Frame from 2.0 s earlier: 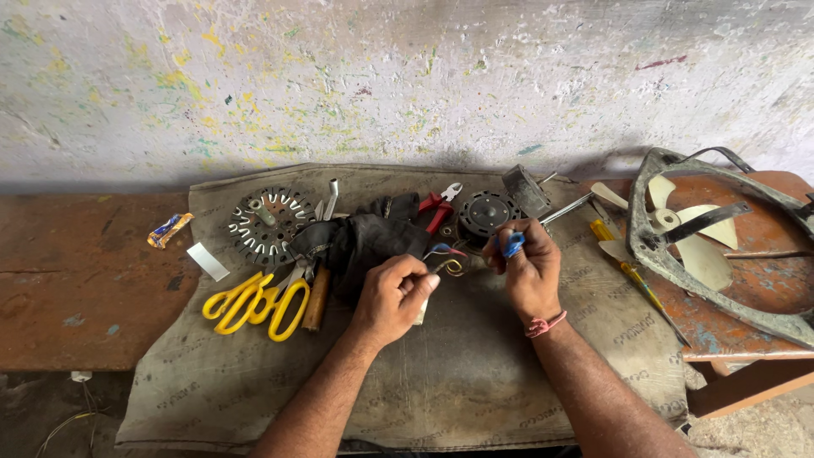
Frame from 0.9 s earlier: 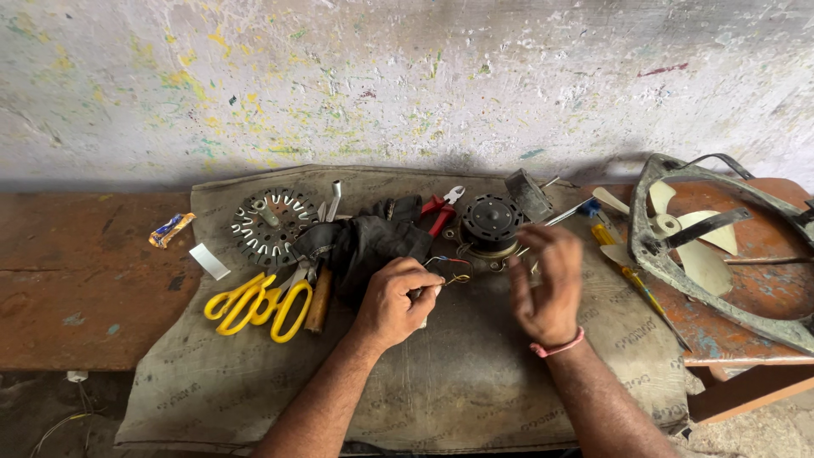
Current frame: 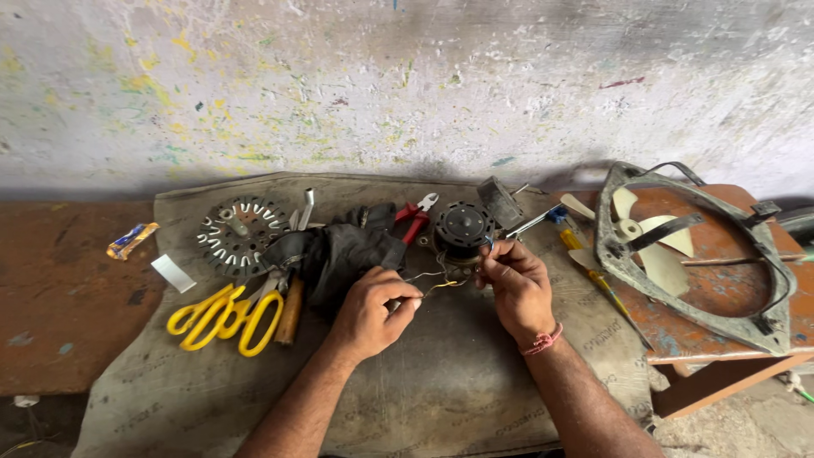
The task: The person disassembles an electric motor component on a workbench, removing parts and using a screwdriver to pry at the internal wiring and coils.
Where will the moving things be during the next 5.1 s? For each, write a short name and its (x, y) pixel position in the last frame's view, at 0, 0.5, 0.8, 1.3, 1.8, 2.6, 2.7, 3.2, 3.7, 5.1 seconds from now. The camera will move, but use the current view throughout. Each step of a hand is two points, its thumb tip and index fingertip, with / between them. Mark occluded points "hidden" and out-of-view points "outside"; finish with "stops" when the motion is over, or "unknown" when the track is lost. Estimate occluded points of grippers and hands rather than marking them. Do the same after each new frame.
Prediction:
left hand: (417, 302)/(416, 297) (407, 309)/(406, 311) (413, 317)/(410, 316) (420, 309)/(419, 302) (428, 295)/(420, 288) (412, 292)/(398, 300) (410, 284)/(404, 285) (417, 296)/(414, 284) (424, 299)/(423, 293) (377, 203)/(379, 198)
right hand: (492, 261)/(490, 252) (515, 264)/(513, 268) (465, 281)/(468, 275) (467, 283)/(464, 268) (451, 285)/(456, 278) (457, 283)/(469, 281) (464, 280)/(472, 277) (443, 311)/(445, 286) (436, 302)/(446, 292) (516, 239)/(516, 245)

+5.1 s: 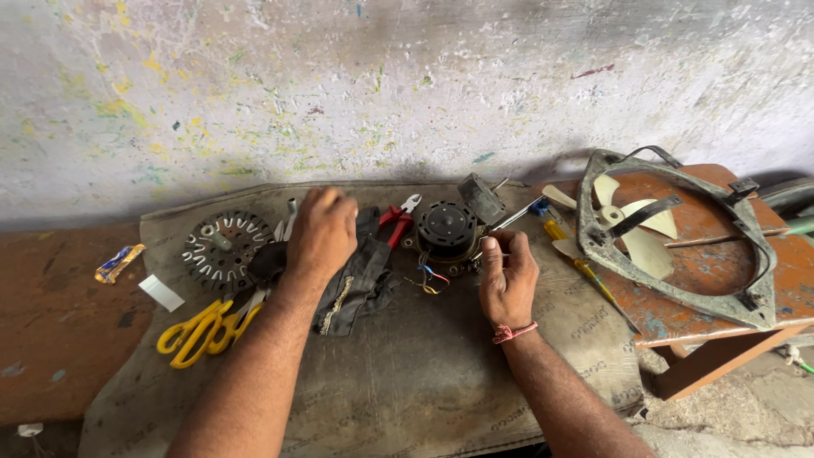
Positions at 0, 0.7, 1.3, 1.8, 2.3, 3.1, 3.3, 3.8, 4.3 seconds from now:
black round motor cover: (448, 226) (449, 224) (451, 223) (449, 216) (462, 229) (457, 242) stops
motor stator with copper coils and wires: (449, 257) (449, 257) (467, 237) (467, 226) (495, 224) (490, 232) (489, 233) (497, 237) (495, 238)
left hand: (354, 211)/(355, 206) (466, 254)/(434, 188) (465, 253)/(438, 191) (454, 232)/(442, 189) (470, 267)/(470, 194) (468, 292)/(464, 210) stops
right hand: (488, 237)/(490, 242) (501, 245)/(503, 237) (485, 245)/(482, 233) (488, 252)/(501, 202) (491, 262)/(495, 196) (482, 276)/(478, 206) (473, 282)/(476, 205) (466, 282)/(475, 209) (462, 283)/(477, 209)

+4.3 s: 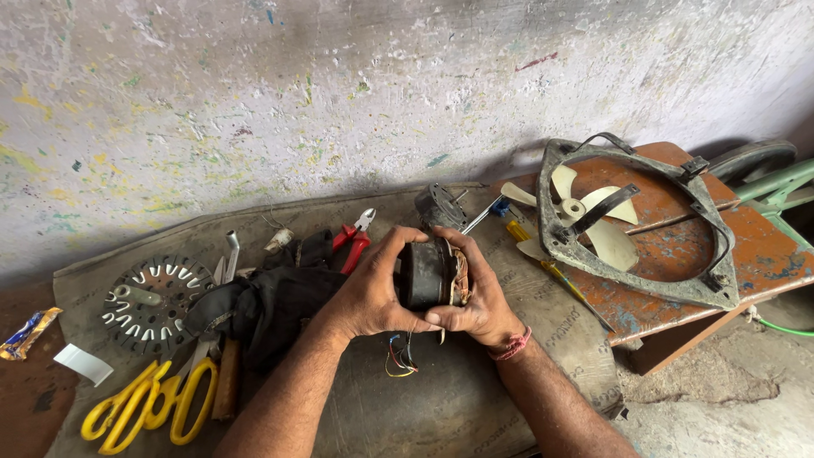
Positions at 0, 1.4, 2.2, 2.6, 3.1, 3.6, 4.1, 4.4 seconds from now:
black round motor cover: (421, 274) (405, 263) (408, 259) (413, 271) (430, 275) (413, 277) (378, 291) (377, 289)
motor stator with copper coils and wires: (457, 276) (448, 266) (452, 262) (453, 269) (473, 262) (457, 267) (417, 297) (415, 300)
left hand: (439, 331)/(425, 239) (425, 318)/(414, 219) (410, 295)/(405, 212) (405, 314)/(404, 207) (455, 341)/(389, 217) (435, 319)/(366, 219) (399, 329)/(334, 244) (397, 327)/(335, 249)
right hand: (428, 320)/(436, 230) (438, 310)/(457, 221) (462, 276)/(459, 220) (495, 252)/(429, 241) (514, 235)/(441, 236) (500, 251)/(430, 247) (466, 268)/(414, 260) (464, 273)/(415, 258)

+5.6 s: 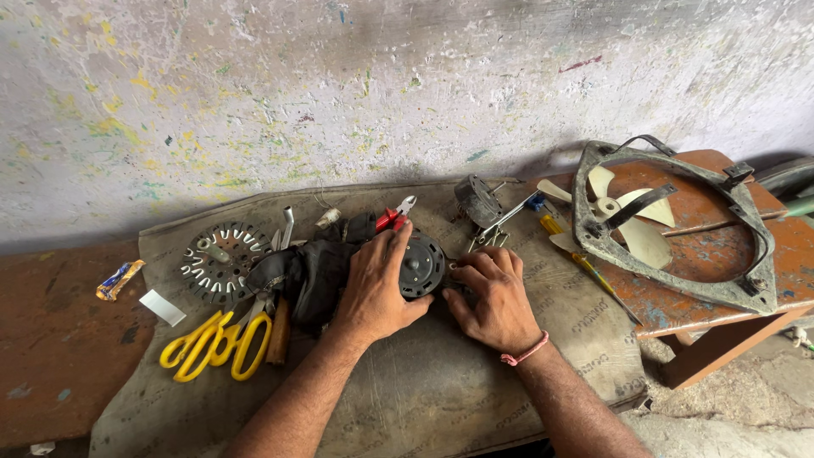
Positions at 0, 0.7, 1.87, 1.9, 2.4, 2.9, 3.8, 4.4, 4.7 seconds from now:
black round motor cover: (417, 266) (419, 266) (428, 269) (428, 269) (427, 262) (443, 260) (437, 257) (457, 247) (466, 256)
left hand: (429, 300)/(403, 221) (435, 303)/(406, 227) (448, 301)/(413, 229) (448, 301)/(414, 228) (448, 297)/(413, 223) (463, 298)/(430, 219) (460, 295)/(423, 219) (464, 288)/(453, 203) (466, 296)/(465, 210)
right hand: (449, 296)/(453, 273) (451, 288)/(454, 276) (463, 287)/(467, 284) (463, 286)/(467, 284) (471, 296)/(482, 283) (468, 292)/(484, 278) (481, 288)/(484, 280) (497, 292)/(507, 274) (504, 279)/(511, 273)

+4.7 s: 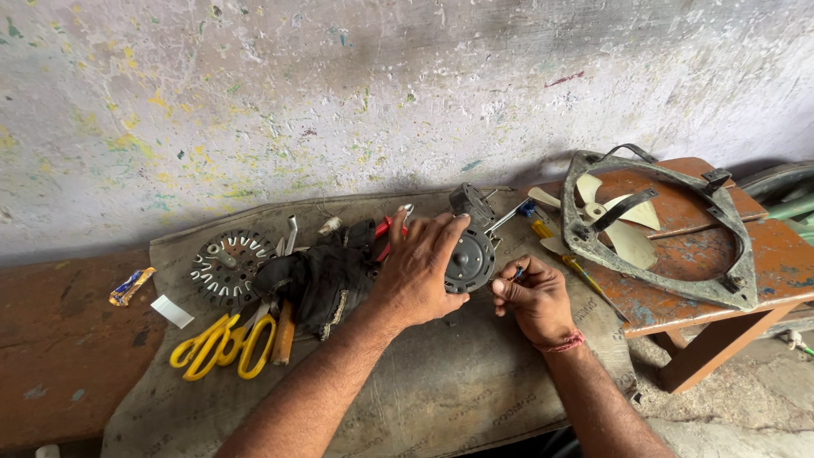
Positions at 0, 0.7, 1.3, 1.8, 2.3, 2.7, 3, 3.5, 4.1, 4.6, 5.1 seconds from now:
black round motor cover: (463, 260) (448, 239) (457, 240) (455, 233) (460, 232) (463, 235) (467, 233) (461, 228) (445, 216) (342, 222) (334, 233)
motor stator with copper coils and wires: hidden (421, 293) (421, 293) (421, 293) (421, 293) (421, 293) (421, 293) (421, 293) (421, 293) (421, 293) (401, 267)
left hand: (464, 299)/(461, 216) (464, 279)/(434, 211) (474, 284)/(449, 210) (477, 268)/(441, 213) (484, 261)/(441, 215) (486, 269)/(445, 214) (490, 267)/(446, 208) (488, 245)/(436, 232) (446, 180)/(433, 224) (369, 233)/(315, 198) (416, 263)/(412, 230)
right hand: (501, 282)/(508, 277) (478, 271)/(486, 254) (491, 265)/(491, 261) (502, 253)/(502, 246) (504, 256)/(508, 239) (505, 253)/(502, 244) (505, 245)/(505, 244) (497, 251)/(494, 253) (439, 277)/(449, 284) (512, 273)/(520, 267) (544, 276)/(562, 267)

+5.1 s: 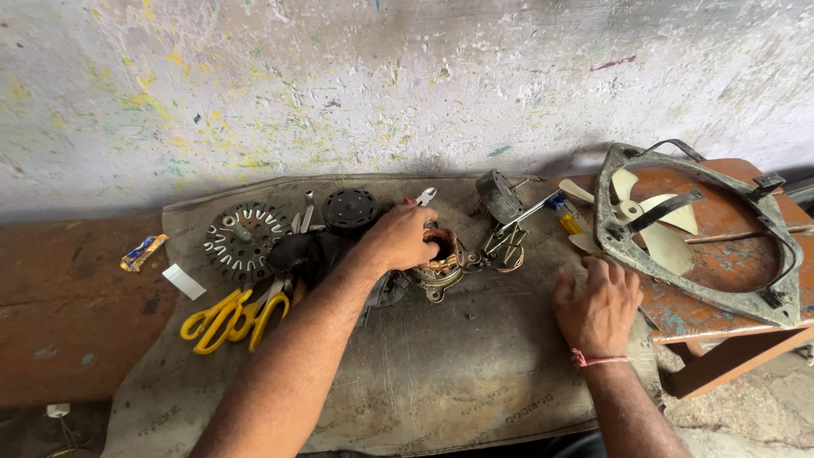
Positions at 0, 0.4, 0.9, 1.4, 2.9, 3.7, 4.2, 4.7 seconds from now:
motor stator with copper coils and wires: (435, 258) (428, 257) (422, 252) (420, 243) (432, 232) (439, 234) (446, 235) (446, 236)
yellow-handled screwdriver: (582, 244) (592, 259) (590, 274) (587, 267) (513, 312) (530, 312) (527, 310) (535, 314)
left hand: (435, 249)/(432, 215) (429, 244)/(419, 227) (423, 244)/(397, 244) (422, 232)/(399, 246) stops
right hand: (569, 273)/(589, 265) (595, 285)/(607, 275) (608, 293)/(608, 282) (546, 277)/(548, 258) (481, 290)/(482, 285) (497, 275)/(504, 274) (494, 275)/(497, 273) (497, 284)/(504, 281)

